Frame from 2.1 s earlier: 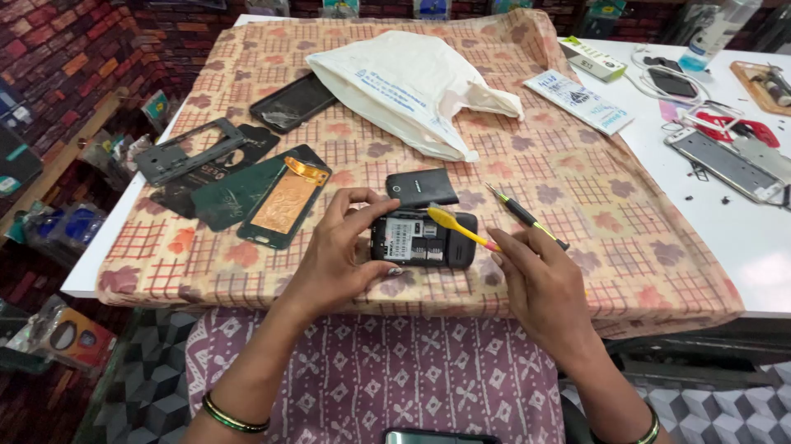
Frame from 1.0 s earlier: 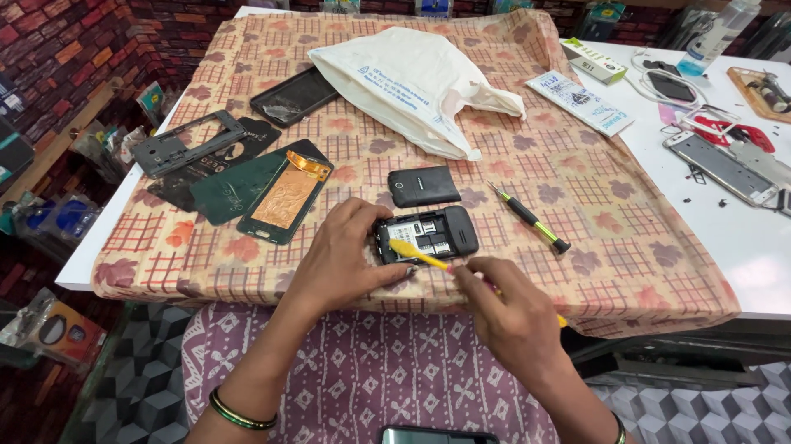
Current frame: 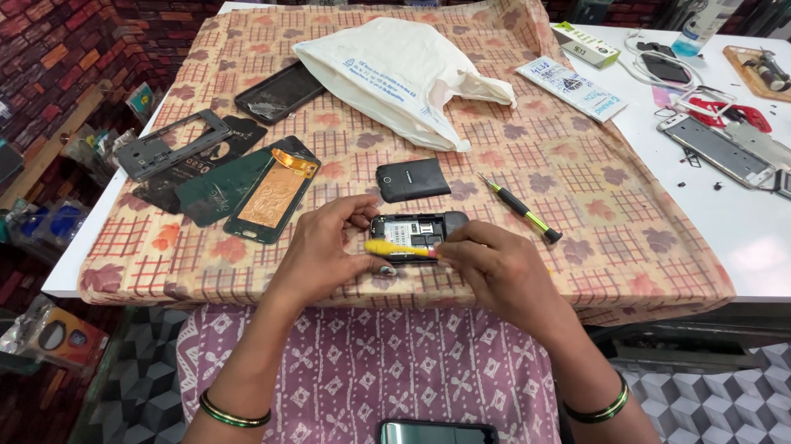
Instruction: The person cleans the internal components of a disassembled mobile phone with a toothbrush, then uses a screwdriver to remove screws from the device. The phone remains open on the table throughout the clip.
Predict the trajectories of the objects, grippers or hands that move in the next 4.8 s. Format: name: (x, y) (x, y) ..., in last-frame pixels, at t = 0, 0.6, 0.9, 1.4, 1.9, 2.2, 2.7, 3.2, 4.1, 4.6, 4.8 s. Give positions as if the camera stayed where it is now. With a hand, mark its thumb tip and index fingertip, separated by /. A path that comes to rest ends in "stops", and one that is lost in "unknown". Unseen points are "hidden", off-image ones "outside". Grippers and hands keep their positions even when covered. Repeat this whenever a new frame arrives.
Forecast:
yellow and pink toothbrush: (431, 253) (434, 231) (437, 234) (437, 251) (443, 251) (469, 256) (484, 265) (456, 277) (490, 278) (462, 292) (461, 293)
left hand: (385, 264)/(375, 197) (383, 264)/(373, 198) (381, 261)/(375, 198) (372, 260)/(371, 190) (369, 254)/(372, 194) (381, 268)/(378, 202) (383, 278)/(376, 214) (407, 267)/(415, 246) (386, 274)/(357, 234) (383, 263)/(357, 233) (383, 261)/(358, 233)
right hand: (449, 259)/(438, 249) (447, 240)/(443, 232) (451, 243)/(446, 232) (452, 259)/(445, 251) (459, 261)/(452, 248) (483, 265)/(480, 253) (492, 277)/(494, 260) (466, 293)/(465, 269) (497, 296)/(498, 275) (470, 314)/(475, 293) (468, 312)/(471, 296)

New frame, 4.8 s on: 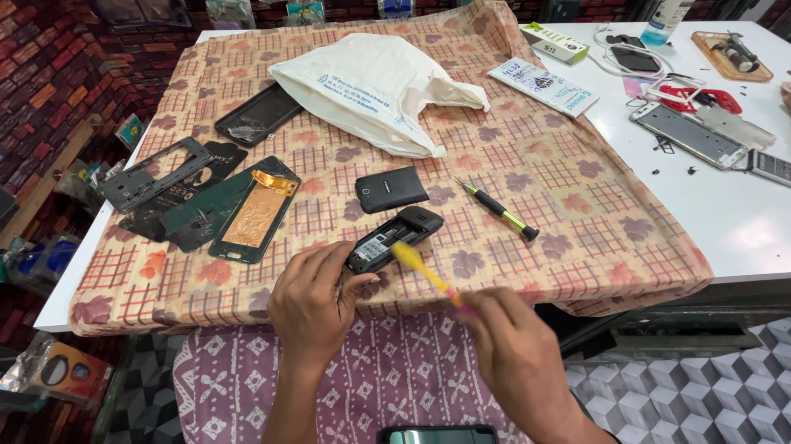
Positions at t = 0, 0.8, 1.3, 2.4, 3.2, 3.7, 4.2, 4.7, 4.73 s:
yellow and pink toothbrush: (454, 296) (463, 295) (476, 290) (515, 259) (494, 266) (460, 293) (466, 273) (445, 276) (451, 275)
black phone with open back: (393, 241) (396, 243) (395, 249) (393, 256) (392, 256) (392, 256) (393, 254) (402, 246) (401, 247)
left hand: (375, 271)/(348, 245) (377, 280)/(350, 247) (370, 291)/(349, 246) (360, 298)/(347, 246) (369, 300)/(346, 239) (371, 299)/(342, 231) (373, 296)/(344, 224) (389, 288)/(356, 216) (388, 289)/(356, 217)
right hand: (462, 314)/(463, 298) (471, 309)/(471, 295) (482, 302)/(489, 288) (529, 271)/(531, 252) (504, 289)/(507, 265) (471, 316)/(472, 291) (477, 296)/(480, 270) (459, 297)/(458, 269) (461, 296)/(461, 269)

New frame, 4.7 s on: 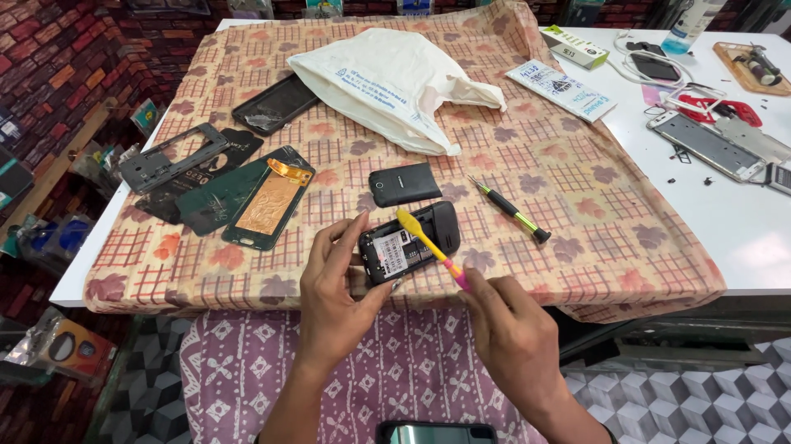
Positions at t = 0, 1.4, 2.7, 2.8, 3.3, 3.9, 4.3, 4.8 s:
yellow and pink toothbrush: (457, 274) (445, 283) (455, 293) (463, 286) (475, 266) (459, 302) (421, 288) (450, 266)
right hand: (466, 296)/(468, 268) (458, 301)/(457, 271) (478, 308)/(470, 282) (483, 302)/(477, 276) (499, 287)/(489, 255) (479, 328)/(472, 300) (435, 320)/(429, 295) (464, 301)/(464, 271)

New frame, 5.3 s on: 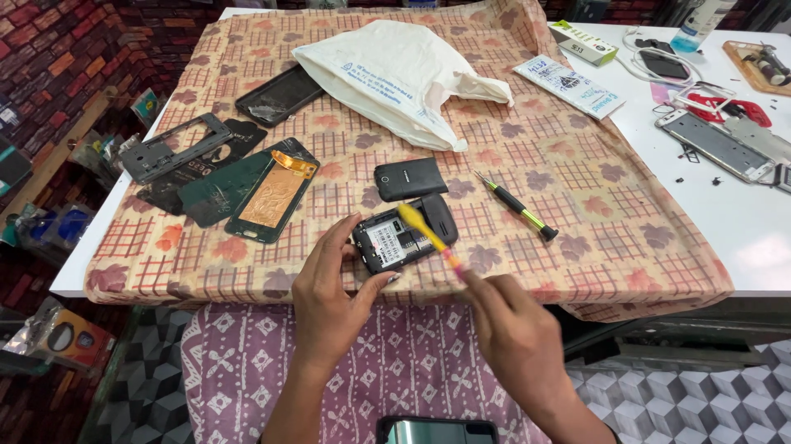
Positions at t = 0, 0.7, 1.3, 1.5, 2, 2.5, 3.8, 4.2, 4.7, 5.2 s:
yellow and pink toothbrush: (454, 261) (471, 264) (492, 270) (460, 290) (461, 267) (440, 278) (477, 284) (488, 287) (459, 291) (443, 291)
black phone with open back: (404, 234) (404, 235) (403, 235) (404, 235) (403, 236) (406, 238) (405, 248) stops
left hand: (394, 275)/(357, 215) (390, 273)/(352, 212) (393, 273)/(353, 213) (394, 275)/(351, 214) (393, 277)/(352, 216) (395, 278)/(357, 221) (368, 290)/(355, 241) (370, 299)/(356, 241) (373, 306)/(352, 240) (378, 305)/(348, 243)
right hand: (465, 295)/(466, 268) (492, 301)/(484, 268) (511, 308)/(507, 277) (480, 319)/(473, 289) (478, 298)/(474, 268) (458, 308)/(450, 279) (521, 302)/(507, 283) (534, 292)/(518, 281) (485, 289)/(481, 282) (487, 293)/(476, 284)

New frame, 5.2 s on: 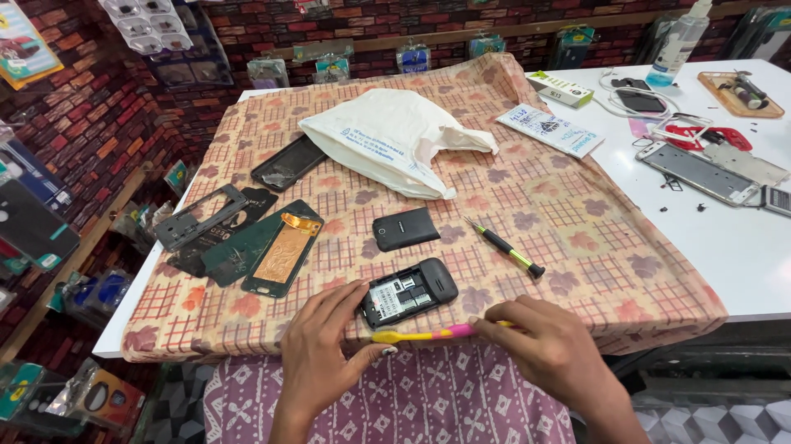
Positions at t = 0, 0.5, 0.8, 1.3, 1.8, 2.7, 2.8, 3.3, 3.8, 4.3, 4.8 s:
yellow and pink toothbrush: (452, 332) (460, 325) (493, 304) (510, 304) (508, 315) (475, 319) (487, 333) (470, 313) (469, 311) (464, 303) (457, 311)
left hand: (392, 349)/(360, 289) (392, 346)/(359, 288) (388, 344)/(357, 289) (380, 331)/(357, 291) (377, 326)/(357, 286) (376, 327)/(357, 286) (377, 327)/(357, 286) (378, 325)/(357, 286) (379, 327)/(359, 286) (379, 326)/(360, 286) (390, 329)/(372, 279)
right hand: (496, 331)/(484, 323) (493, 322)/(483, 313) (520, 313)/(514, 299) (550, 318)/(536, 297) (546, 340)/(538, 318) (511, 356)/(499, 323) (525, 369)/(513, 336) (505, 348)/(495, 320) (504, 347)/(493, 319) (494, 332)/(484, 308) (483, 343)/(481, 319)

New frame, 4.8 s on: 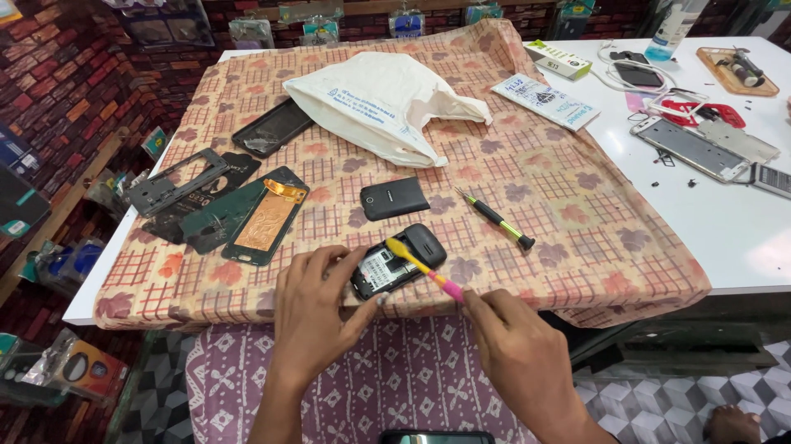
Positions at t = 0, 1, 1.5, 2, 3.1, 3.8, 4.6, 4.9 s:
yellow and pink toothbrush: (445, 284) (458, 270) (463, 268) (475, 230) (471, 216) stops
left hand: (377, 301)/(360, 252) (389, 290)/(388, 237) (387, 292)/(388, 236) (376, 286)/(383, 237) (362, 271)/(375, 234) (379, 291)/(377, 233) (380, 282)/(380, 230) (383, 285)/(381, 228)
right hand: (469, 316)/(468, 292) (480, 303)/(478, 278) (488, 300)/(484, 276) (497, 258)/(496, 237) (446, 287)/(447, 245) (446, 286)/(445, 234) (447, 277)/(451, 230) (450, 281)/(451, 233)

